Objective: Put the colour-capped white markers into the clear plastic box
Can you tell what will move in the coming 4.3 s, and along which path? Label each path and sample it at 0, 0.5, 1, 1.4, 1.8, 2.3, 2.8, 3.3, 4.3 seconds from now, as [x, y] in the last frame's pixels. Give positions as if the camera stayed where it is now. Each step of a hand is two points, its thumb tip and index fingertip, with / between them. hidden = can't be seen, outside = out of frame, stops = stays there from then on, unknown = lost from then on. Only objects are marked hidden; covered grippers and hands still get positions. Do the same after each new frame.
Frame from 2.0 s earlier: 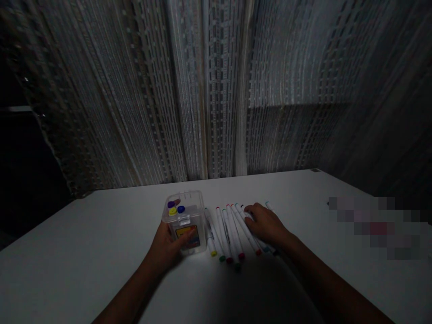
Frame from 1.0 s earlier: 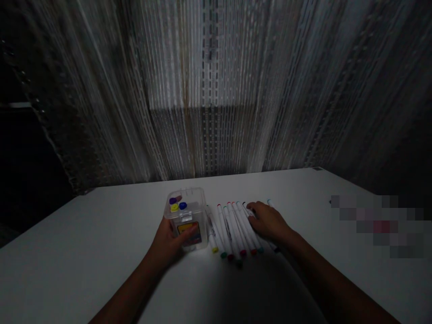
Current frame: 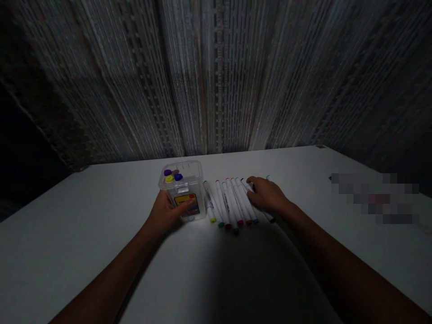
white marker with blue cap: [246, 200] [250, 199] [248, 196] [247, 174] [231, 137] [166, 158] hidden hidden [170, 177]
right hand: [251, 190]/[247, 181] [246, 192]/[246, 186] [247, 192]/[250, 193] [246, 175]/[247, 167] [226, 135]/[247, 93] [165, 145]/[159, 146] [169, 167]/[165, 172] [167, 164]/[162, 167] unknown

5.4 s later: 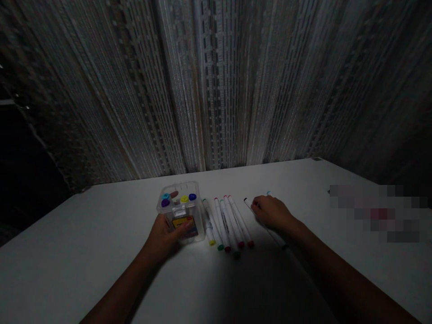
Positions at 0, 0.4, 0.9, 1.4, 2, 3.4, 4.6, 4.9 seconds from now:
white marker with light blue cap: [269, 193] [269, 193] [284, 219] [269, 224] [266, 226] stops
right hand: [253, 204]/[254, 208] [251, 206]/[253, 209] [272, 200]/[269, 197] [255, 204]/[250, 203] [250, 209]/[248, 201] stops

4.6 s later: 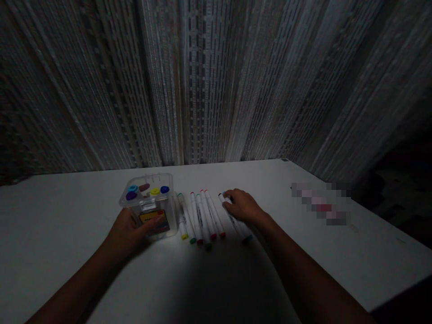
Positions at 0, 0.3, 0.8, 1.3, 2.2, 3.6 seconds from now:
clear plastic box: [151, 207] [151, 207] [151, 207] [152, 207] [153, 209] [163, 207]
left hand: [164, 213]/[158, 189] [164, 213]/[159, 190] [165, 212]/[158, 190] [165, 212]/[157, 189] [165, 212]/[157, 188] [168, 216]/[168, 201]
right hand: [225, 202]/[223, 196] [225, 202]/[223, 196] [225, 202]/[223, 195] [225, 202]/[223, 195] [225, 200]/[223, 195] [231, 195]/[225, 190]

